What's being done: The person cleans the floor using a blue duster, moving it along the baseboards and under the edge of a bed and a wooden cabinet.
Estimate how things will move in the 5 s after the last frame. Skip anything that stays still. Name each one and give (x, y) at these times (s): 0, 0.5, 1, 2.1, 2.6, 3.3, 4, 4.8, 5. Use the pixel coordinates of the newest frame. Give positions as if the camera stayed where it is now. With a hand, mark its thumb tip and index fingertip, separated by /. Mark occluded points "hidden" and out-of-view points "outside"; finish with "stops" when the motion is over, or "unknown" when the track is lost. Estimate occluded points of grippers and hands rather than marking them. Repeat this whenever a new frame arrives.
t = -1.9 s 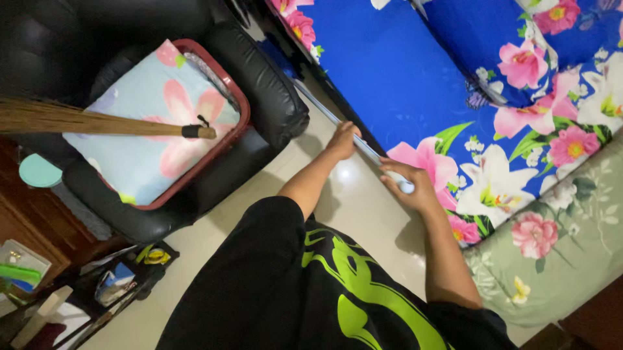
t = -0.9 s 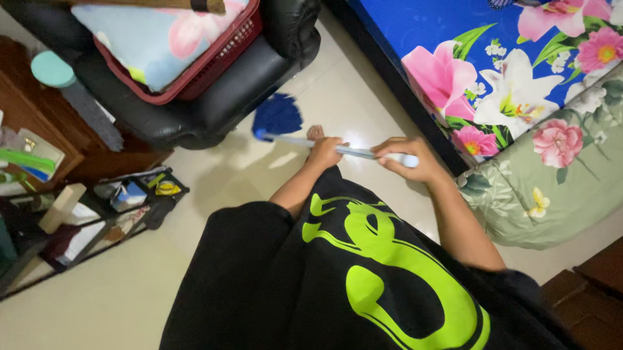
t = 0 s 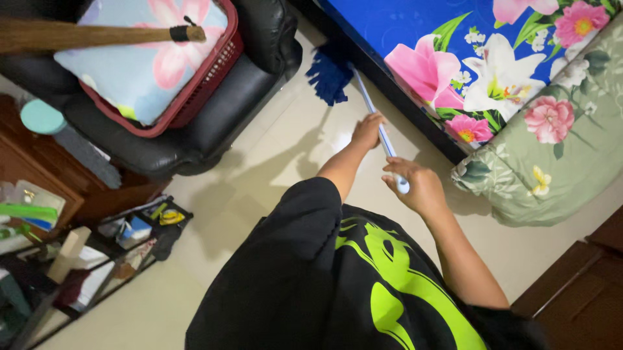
blue mop with pale blue handle: (365, 95) (320, 151) (258, 200) (340, 161) (275, 213) (396, 153) (484, 244) (354, 132) (376, 133)
left hand: (389, 129)/(385, 122) (367, 167)/(360, 170) (304, 198)/(310, 187) (369, 197)/(357, 190) (341, 213)/(336, 211) (406, 185)/(411, 176) (455, 260)/(464, 263) (377, 174)/(370, 155) (396, 175)/(392, 154)
right hand: (385, 180)/(386, 171) (381, 196)/(382, 197) (326, 211)/(326, 211) (359, 230)/(360, 235) (395, 220)/(386, 226) (422, 252)/(425, 262) (477, 315)/(486, 329) (385, 218)/(386, 216) (407, 219)/(410, 218)

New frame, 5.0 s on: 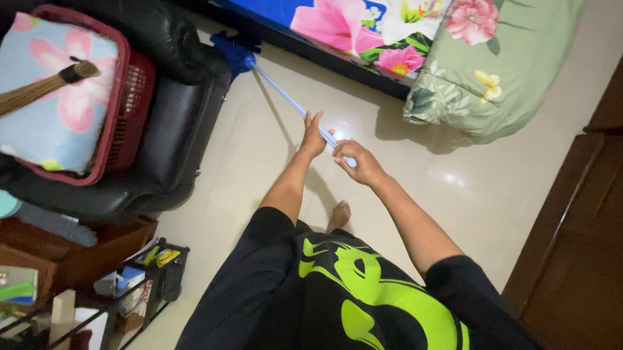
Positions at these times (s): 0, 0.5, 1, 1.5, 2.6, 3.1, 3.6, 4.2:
blue mop with pale blue handle: (282, 92) (407, 126) (432, 169) (331, 143) (387, 192) (255, 200) (195, 234) (174, 235)
left hand: (332, 130)/(320, 111) (437, 177)/(443, 173) (436, 206)/(436, 207) (366, 174)/(363, 176) (417, 215)/(417, 213) (312, 209)/(311, 209) (259, 220)/(260, 216) (237, 221)/(239, 216)
right hand: (335, 162)/(338, 161) (451, 212)/(452, 215) (436, 232)/(445, 237) (376, 219)/(384, 221) (416, 249)/(421, 257) (307, 268)/(315, 270) (253, 282)/(262, 282) (218, 297)/(224, 292)

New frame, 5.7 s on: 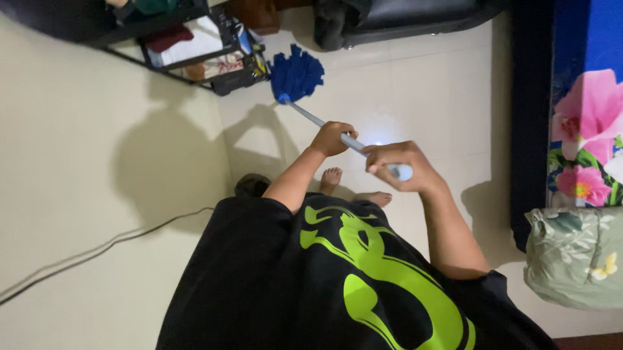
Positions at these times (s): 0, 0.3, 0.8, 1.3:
blue mop with pale blue handle: (308, 115) (281, 132) (318, 155) (426, 145)
left hand: (355, 135)/(353, 136) (329, 149)/(331, 147) (358, 161)/(358, 163) (432, 165)/(437, 163)
right hand: (371, 167)/(372, 171) (350, 169)/(358, 178) (386, 219)/(394, 220) (426, 230)/(437, 232)

